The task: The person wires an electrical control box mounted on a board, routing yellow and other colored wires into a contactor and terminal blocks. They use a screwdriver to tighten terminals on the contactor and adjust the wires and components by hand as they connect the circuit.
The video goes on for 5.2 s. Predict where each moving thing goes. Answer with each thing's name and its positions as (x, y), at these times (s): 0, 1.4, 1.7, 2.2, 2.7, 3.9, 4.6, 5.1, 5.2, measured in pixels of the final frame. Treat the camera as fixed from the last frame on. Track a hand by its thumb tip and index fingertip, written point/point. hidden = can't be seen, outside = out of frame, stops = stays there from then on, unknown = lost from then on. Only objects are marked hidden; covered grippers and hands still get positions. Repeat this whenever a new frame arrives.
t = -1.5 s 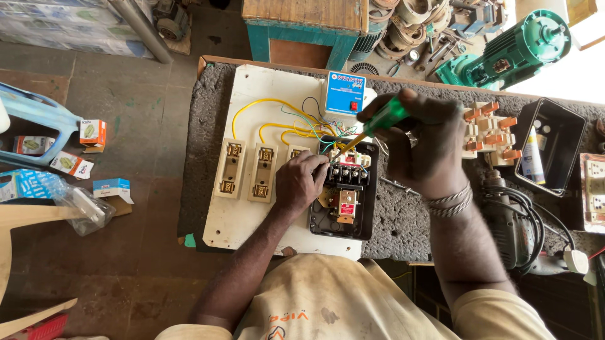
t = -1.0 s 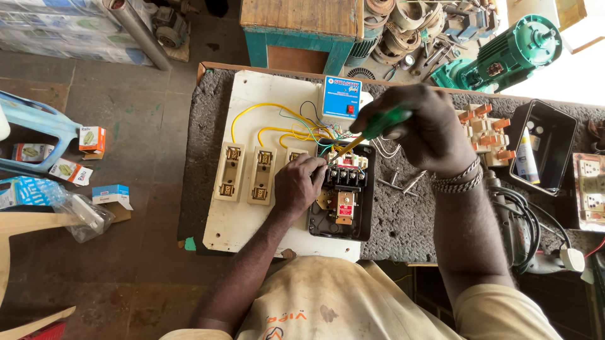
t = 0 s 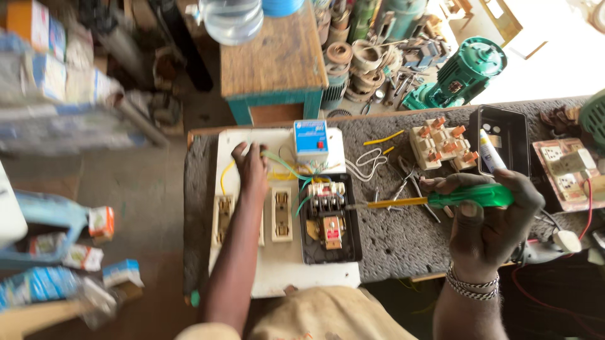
green-handled screwdriver with yellow shaft: (430, 200) (351, 236) (356, 218) (365, 220) (365, 210) (366, 219) (418, 211) (423, 208) (424, 207)
thin green wire: (284, 165) (301, 198) (304, 189) (311, 185) (310, 181) (307, 193) (297, 205) stops
left hand: (257, 128)/(247, 128) (304, 229)/(303, 225) (321, 212)/(318, 209) (327, 210)/(326, 205) (325, 203)/(325, 198) (326, 222)/(324, 217) (310, 243)/(307, 241) stops
right hand: (471, 199)/(495, 175) (320, 232)/(316, 223) (333, 214)/(332, 205) (334, 207)/(340, 206) (338, 208)/(338, 200) (344, 218)/(347, 209) (401, 202)/(416, 197) (407, 196)/(424, 194) (408, 195)/(425, 194)

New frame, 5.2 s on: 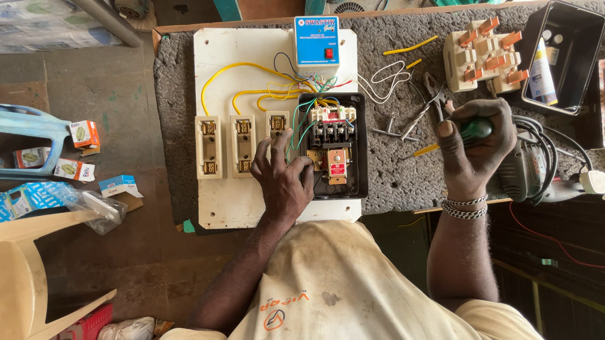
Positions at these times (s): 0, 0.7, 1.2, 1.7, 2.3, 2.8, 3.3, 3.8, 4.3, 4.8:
green-handled screwdriver with yellow shaft: (456, 138) (458, 132) (441, 122) (401, 140) (385, 135) (380, 135) (342, 137) (366, 128) (374, 127) (373, 126)
right hand: (440, 122)/(460, 120) (456, 114)/(479, 97) (426, 131)/(437, 118) (373, 146)/(383, 134) (357, 142)/(365, 135) (353, 142)/(363, 135) (334, 153)/(333, 142) (350, 145)/(342, 117) (354, 144)/(347, 117) (352, 143)/(347, 116)

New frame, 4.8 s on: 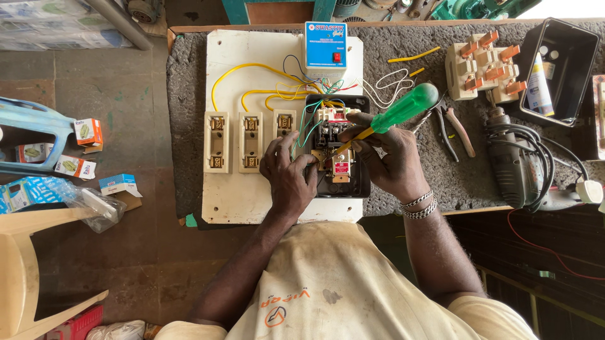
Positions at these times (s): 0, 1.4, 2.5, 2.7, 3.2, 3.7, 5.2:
green-handled screwdriver with yellow shaft: (377, 126) (375, 130) (349, 156) (383, 141) (393, 145) (393, 145) (368, 159)
right hand: (357, 142)/(353, 116) (353, 145)/(351, 130) (337, 152)/(338, 147) (347, 151)/(349, 146) (354, 151)/(356, 147) (354, 150)/(356, 146) (339, 166)/(342, 156)

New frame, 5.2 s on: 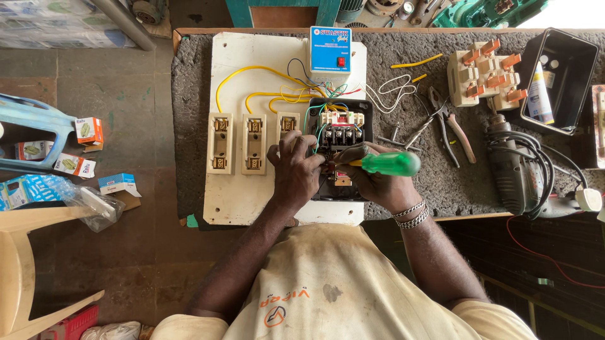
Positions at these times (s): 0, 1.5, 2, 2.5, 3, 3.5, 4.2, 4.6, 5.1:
green-handled screwdriver with yellow shaft: (369, 163) (359, 155) (348, 169) (355, 149) (352, 152) (347, 157) (344, 158) (353, 150) (352, 150)
right hand: (340, 169)/(342, 160) (353, 165)/(333, 153) (342, 173)/(333, 159) (343, 164)/(333, 156) (349, 164)/(330, 149) (344, 165)/(334, 152) (339, 166)/(332, 155) (347, 160)/(333, 153) (345, 162)/(332, 151)

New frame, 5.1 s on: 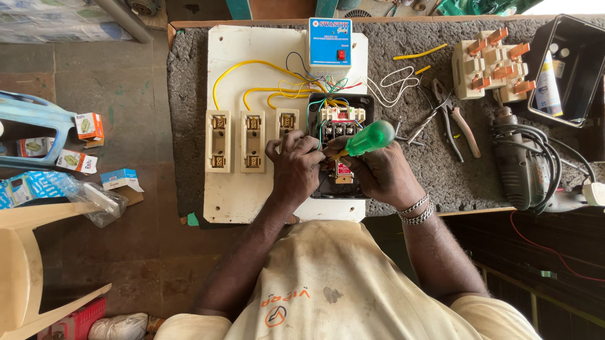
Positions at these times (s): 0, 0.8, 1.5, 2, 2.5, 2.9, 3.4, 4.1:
green-handled screwdriver with yellow shaft: (354, 146) (351, 149) (358, 149) (366, 151) (355, 145) (352, 149) (370, 141) (364, 145)
right hand: (347, 159)/(334, 148) (354, 158)/(332, 146) (337, 162)/(336, 150) (340, 165)/(337, 153) (346, 158)/(336, 150) (334, 161)/(334, 154) (348, 156)/(338, 149) (341, 161)/(336, 151)

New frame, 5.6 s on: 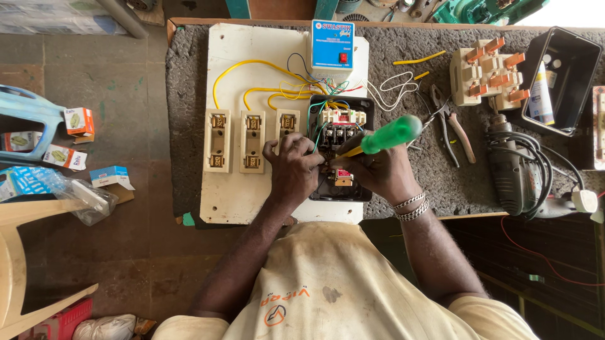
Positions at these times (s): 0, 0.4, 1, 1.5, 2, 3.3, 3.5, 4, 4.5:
green-handled screwdriver with yellow shaft: (369, 145) (369, 149) (369, 154) (365, 148) (356, 153) (362, 147) (365, 148) (447, 120) (461, 123)
left hand: (313, 164)/(320, 164) (314, 163)/(321, 164) (314, 163)/(319, 164) (314, 163)/(320, 163) (314, 164)/(320, 162) (314, 163)/(321, 163) (313, 165)/(320, 165) (310, 165)/(316, 151) (322, 193)/(319, 170)
right hand: (339, 165)/(341, 150) (345, 162)/(344, 147) (340, 167)/(344, 150) (346, 164)/(337, 148) (344, 163)/(344, 151) (356, 157)/(340, 153) (351, 155)/(341, 153) (395, 139)/(398, 125) (420, 136)/(423, 127)

